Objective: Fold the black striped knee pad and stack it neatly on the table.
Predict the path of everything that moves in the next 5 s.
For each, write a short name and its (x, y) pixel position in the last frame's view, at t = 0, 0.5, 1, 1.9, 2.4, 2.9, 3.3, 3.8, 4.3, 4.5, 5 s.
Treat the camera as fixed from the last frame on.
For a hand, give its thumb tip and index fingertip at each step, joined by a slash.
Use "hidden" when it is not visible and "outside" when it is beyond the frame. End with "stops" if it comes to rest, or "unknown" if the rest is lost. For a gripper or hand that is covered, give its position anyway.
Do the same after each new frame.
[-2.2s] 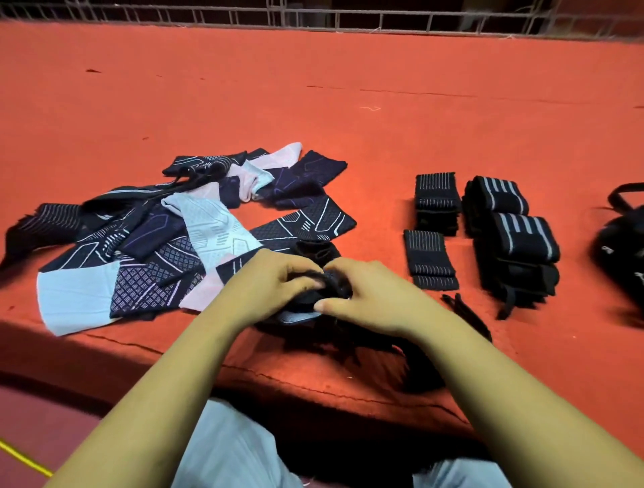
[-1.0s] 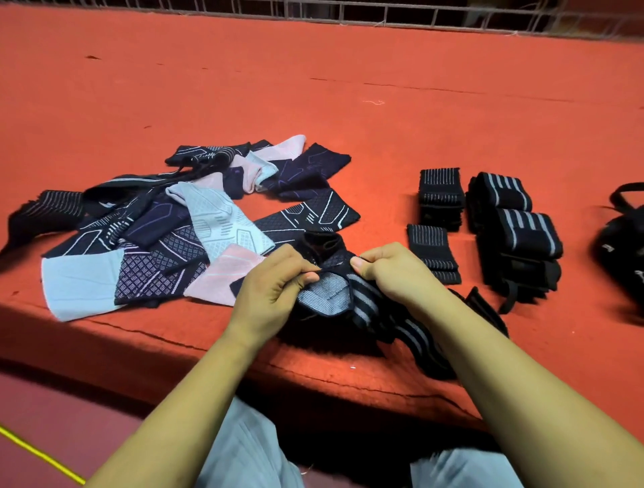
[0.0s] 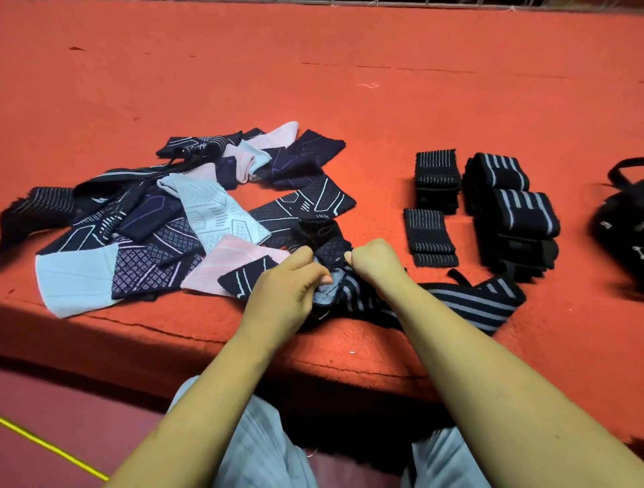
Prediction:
black wrap with wide gray stripes: (438, 299) (411, 322) (436, 308) (442, 327) (385, 338) (379, 336) (437, 326) (394, 305) (421, 293) (412, 267) (401, 243)
black sleeve with white line pattern: (312, 292) (303, 306) (305, 311) (309, 306) (308, 297) (306, 303) (309, 304) (304, 265) (246, 266) (262, 272) (261, 232)
left hand: (321, 275)/(324, 281) (299, 288)/(301, 282) (309, 291)/(310, 283) (313, 283)/(311, 286) (305, 263)/(291, 287) (305, 259)/(297, 286) (312, 270)/(295, 286) (300, 252)/(282, 267) (219, 225)/(222, 245) (265, 211)/(253, 227) (404, 213)/(394, 196)
right hand: (349, 258)/(354, 270) (311, 261)/(321, 280) (316, 273)/(317, 286) (336, 254)/(345, 260) (325, 249)/(319, 263) (312, 254)/(316, 270) (325, 246)/(327, 266) (372, 187)/(388, 202) (451, 168)/(443, 176) (371, 106)/(379, 134) outside

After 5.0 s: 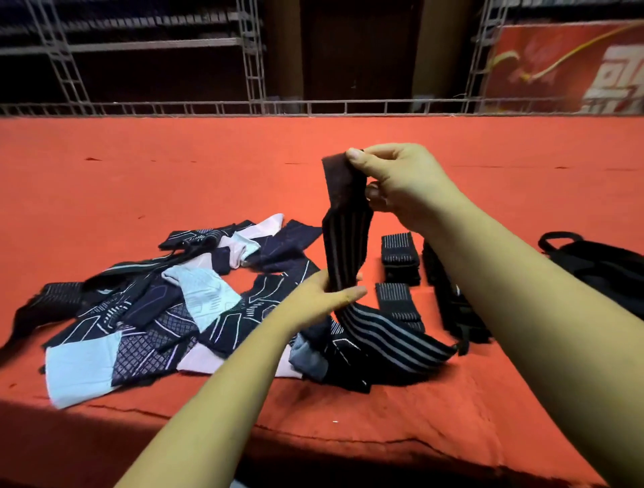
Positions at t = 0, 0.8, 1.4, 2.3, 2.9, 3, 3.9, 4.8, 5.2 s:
black wrap with wide gray stripes: (362, 317) (351, 351) (350, 367) (353, 358) (352, 362) (353, 362) (360, 341) (367, 326) (401, 288)
left hand: (364, 292)/(358, 278) (314, 289)/(361, 301) (323, 298)/(358, 315) (345, 322)/(369, 334) (345, 304)/(344, 314) (342, 306)/(340, 312) (348, 323)/(360, 332) (351, 315)/(348, 307) (386, 296)/(375, 285)
right hand: (348, 153)/(351, 167) (359, 287)/(355, 285) (344, 345)/(342, 345) (355, 305)/(352, 295) (355, 370)/(346, 353) (356, 374)/(346, 356) (371, 315)/(368, 296) (375, 337)/(379, 334) (411, 302)/(415, 296)

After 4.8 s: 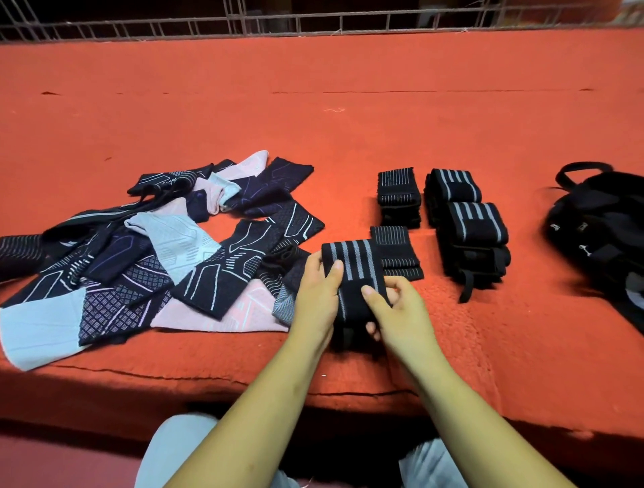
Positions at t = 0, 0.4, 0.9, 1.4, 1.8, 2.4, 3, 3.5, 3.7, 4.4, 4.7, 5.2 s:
black wrap with wide gray stripes: (354, 282) (398, 234) (400, 243) (384, 246) stops
black wrap with thin stripes: (280, 266) (280, 266) (280, 266) (280, 266) (274, 268) (315, 241) (331, 308) (370, 289) (367, 329) (356, 325) (351, 325) (346, 316)
left hand: (341, 263)/(337, 254) (381, 241)/(369, 229) (387, 256)/(375, 244) (261, 256)/(263, 248) (263, 294)/(262, 289) (248, 283)/(257, 287) (323, 293)/(309, 267) (344, 310)/(338, 313) (355, 317)/(357, 314) (351, 287)/(353, 303) (353, 298)/(348, 301) (328, 297)/(327, 280)
right hand: (367, 288)/(372, 285) (409, 247)/(414, 241) (412, 263)/(411, 256) (312, 253)/(311, 241) (282, 265)/(287, 273) (326, 219)/(325, 226) (341, 273)/(341, 279) (391, 241)/(388, 239) (417, 247)/(412, 239) (370, 289)/(371, 275) (385, 251)/(370, 263) (388, 278)/(372, 248)

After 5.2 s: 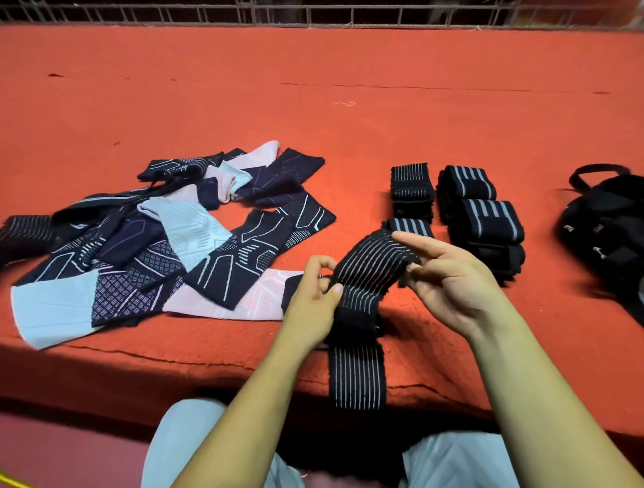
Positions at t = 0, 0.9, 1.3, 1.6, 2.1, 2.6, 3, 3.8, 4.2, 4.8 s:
black wrap with thin stripes: (360, 307) (355, 313) (346, 330) (344, 333) (348, 341) (367, 325) (367, 333) (360, 329) (368, 330) (378, 317)
left hand: (343, 287)/(343, 270) (344, 270)/(386, 295) (313, 267)/(365, 291) (312, 267)/(370, 293) (350, 285)/(374, 298) (365, 303)/(377, 313) (358, 297)/(383, 312) (333, 285)/(354, 284) (343, 280)/(364, 287) (361, 290)/(374, 296)
right hand: (406, 271)/(391, 240) (384, 220)/(384, 213) (352, 325)/(352, 320) (347, 343)/(344, 336) (355, 309)/(363, 275) (389, 260)/(389, 255) (399, 275)/(395, 265) (379, 351)/(376, 343) (378, 344)/(380, 335) (377, 333)/(381, 326)

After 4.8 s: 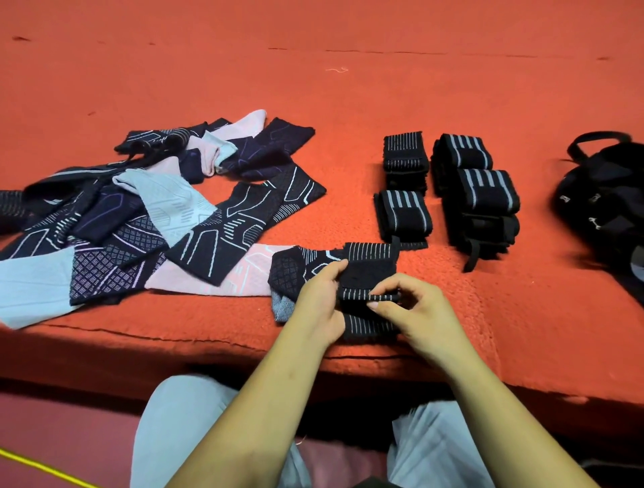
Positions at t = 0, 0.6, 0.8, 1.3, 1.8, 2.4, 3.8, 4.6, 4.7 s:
black wrap with thin stripes: (368, 290) (363, 290) (362, 289) (374, 296) (393, 233) (397, 208) (408, 212) stops
left hand: (351, 264)/(365, 269) (354, 271)/(362, 258) (352, 270)/(359, 256) (372, 272)/(366, 257) (384, 248)/(395, 250) (394, 223)/(382, 221) (250, 216)/(262, 207) (70, 215)/(52, 211) (72, 212)/(62, 207)
right hand: (367, 306)/(371, 299) (371, 330)/(376, 326) (382, 314)/(386, 308) (378, 247)/(384, 252) (401, 197)/(404, 202) (417, 201)/(425, 188) (329, 195)/(328, 192) (130, 215)/(139, 181) (113, 216)/(117, 177)

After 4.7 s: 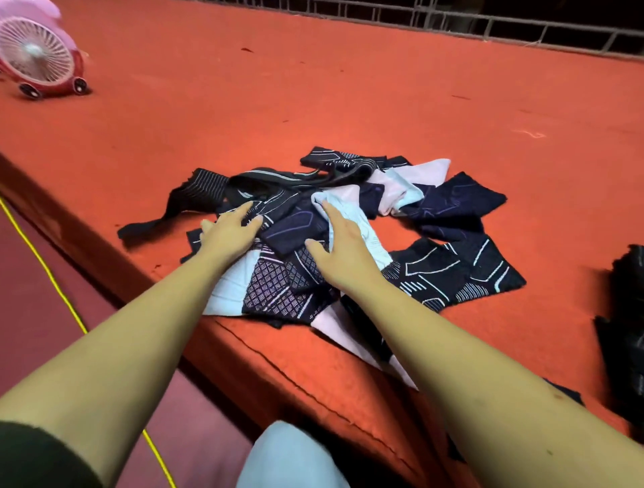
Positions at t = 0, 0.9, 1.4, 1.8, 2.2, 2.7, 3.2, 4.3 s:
black wrap with thin stripes: (196, 193) (228, 206) (355, 308) (427, 386) (442, 461) (508, 446) (500, 439) (489, 462)
left hand: (263, 215)/(253, 205) (228, 185)/(225, 191) (376, 279)/(388, 274) (395, 297)/(419, 330) (453, 428)/(464, 394) (480, 476)/(498, 461) (510, 447)/(534, 453) (479, 373)/(508, 391)
right hand: (307, 240)/(322, 202) (290, 247)/(304, 225) (344, 257)/(325, 261) (438, 357)/(448, 338) (479, 357)/(445, 365) (560, 306)/(570, 315) (631, 271)/(619, 278) outside/(492, 462)

